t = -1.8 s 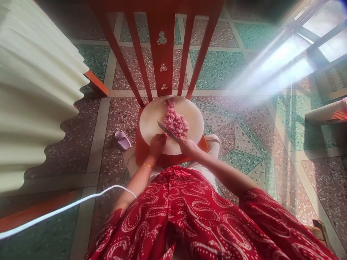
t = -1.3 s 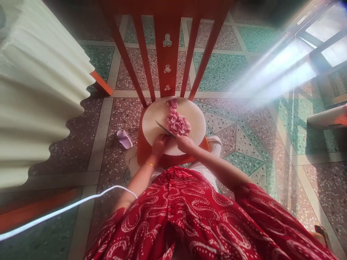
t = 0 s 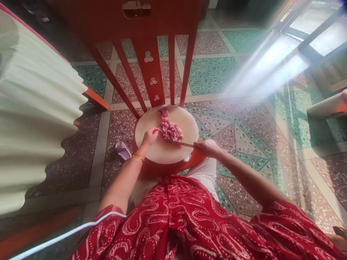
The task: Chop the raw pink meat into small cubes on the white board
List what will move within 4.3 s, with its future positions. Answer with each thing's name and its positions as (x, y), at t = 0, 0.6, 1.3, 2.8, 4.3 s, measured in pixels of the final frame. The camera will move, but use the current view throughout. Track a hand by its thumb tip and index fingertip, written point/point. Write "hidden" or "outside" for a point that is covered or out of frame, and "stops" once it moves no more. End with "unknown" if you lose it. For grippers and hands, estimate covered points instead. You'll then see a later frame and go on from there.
kitchen cleaver: (181, 143) (176, 140) (175, 141) (162, 146) (152, 141)
chunk of raw pink meat: (164, 112) (165, 112) (143, 133) (139, 132) (139, 132)
strip of raw pink meat: (165, 119) (166, 118) (151, 129) (159, 149) (159, 149)
left hand: (158, 132)/(160, 131) (165, 114)/(167, 115) (147, 133)/(149, 132) (162, 149)/(165, 146) (162, 148)/(164, 147)
right hand: (194, 147)/(196, 148) (192, 145)/(189, 145) (189, 150)/(189, 150) (177, 156)/(175, 154) (166, 149)/(164, 147)

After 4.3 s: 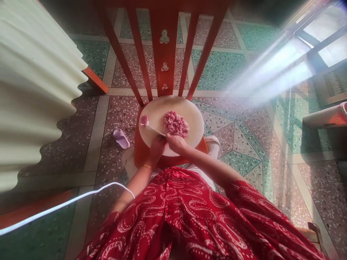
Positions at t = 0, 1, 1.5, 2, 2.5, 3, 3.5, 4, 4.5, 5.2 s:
kitchen cleaver: (158, 131) (172, 135) (158, 131) (167, 133) (154, 129) (166, 137) (167, 137) (155, 133) (166, 137) (170, 133)
right hand: (172, 141)/(169, 139) (185, 146)/(182, 142) (170, 141)/(168, 139) (184, 144)/(180, 140) (167, 139)/(166, 138) (181, 148)/(178, 146) (180, 146)/(177, 143) (168, 142)/(166, 141) (182, 149)/(179, 145) (183, 147)/(180, 144)

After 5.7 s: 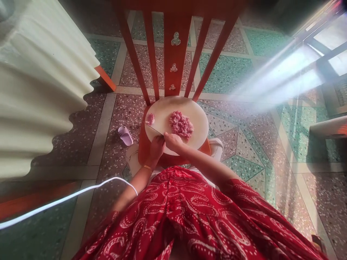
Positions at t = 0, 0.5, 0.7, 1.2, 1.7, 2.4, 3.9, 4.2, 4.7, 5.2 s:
kitchen cleaver: (156, 131) (166, 137) (160, 134) (172, 131) (154, 133) (163, 137) (170, 134) (168, 140) (157, 132) (178, 127)
right hand: (169, 140)/(167, 139) (183, 148)/(180, 146) (173, 143)/(171, 143) (187, 145)/(183, 142) (166, 141)/(165, 140) (178, 148)/(175, 146) (183, 147)/(180, 145) (178, 150)/(178, 151) (166, 141)/(168, 143) (188, 139)/(188, 138)

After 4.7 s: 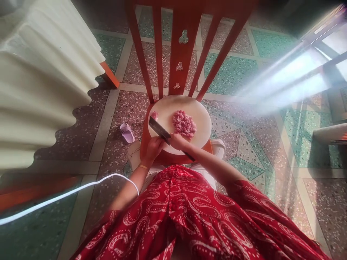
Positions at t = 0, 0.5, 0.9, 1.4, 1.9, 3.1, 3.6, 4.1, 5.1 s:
kitchen cleaver: (160, 130) (181, 126) (189, 145) (189, 122) (189, 131) (165, 130) (170, 128) (178, 137) (168, 133)
pile of diced pink meat: (184, 124) (184, 124) (184, 124) (188, 117) (185, 123) stops
chunk of raw pink meat: (154, 115) (154, 115) (154, 115) (155, 115) (173, 130) (170, 137) (172, 135) (172, 139) (171, 139)
left hand: (164, 142)/(165, 142) (167, 141)/(168, 140) (174, 124)/(176, 124) (158, 115)/(155, 114) (174, 130)/(174, 128) (175, 139)/(176, 136) stops
right hand: (169, 140)/(171, 142) (191, 139)/(191, 137) (204, 149)/(204, 150) (200, 129)/(200, 130) (197, 142)/(197, 145) (181, 141)/(179, 141) (185, 139)/(182, 137) (191, 149)/(189, 147) (183, 143)/(180, 141)

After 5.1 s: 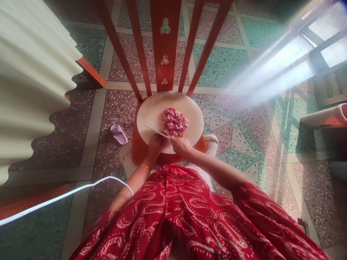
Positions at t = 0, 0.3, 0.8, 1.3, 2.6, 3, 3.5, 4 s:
kitchen cleaver: (158, 133) (166, 134) (161, 135) (170, 134) (160, 133) (169, 131) (152, 130) (165, 137)
right hand: (174, 143)/(171, 141) (181, 143)/(177, 140) (176, 145)/(173, 142) (184, 145)/(182, 142) (175, 143)/(172, 141) (183, 144)/(179, 142) (167, 140)/(165, 140) (181, 147)/(179, 145)

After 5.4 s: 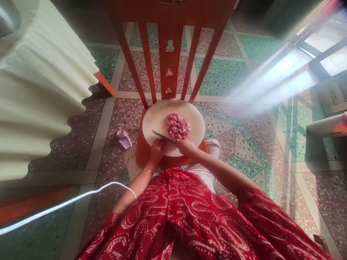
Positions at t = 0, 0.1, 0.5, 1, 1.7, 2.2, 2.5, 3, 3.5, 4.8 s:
kitchen cleaver: (164, 137) (170, 130) (163, 140) (166, 131) (174, 128) (157, 134) (170, 135) (155, 136) (171, 137) (155, 139)
right hand: (180, 144)/(177, 144) (185, 142)/(182, 141) (178, 150)/(176, 149) (178, 139)/(177, 138) (188, 140)/(185, 137) (172, 143)/(170, 142) (182, 146)/(181, 145) (168, 144)/(167, 144) (184, 147)/(183, 146) (167, 146)/(167, 146)

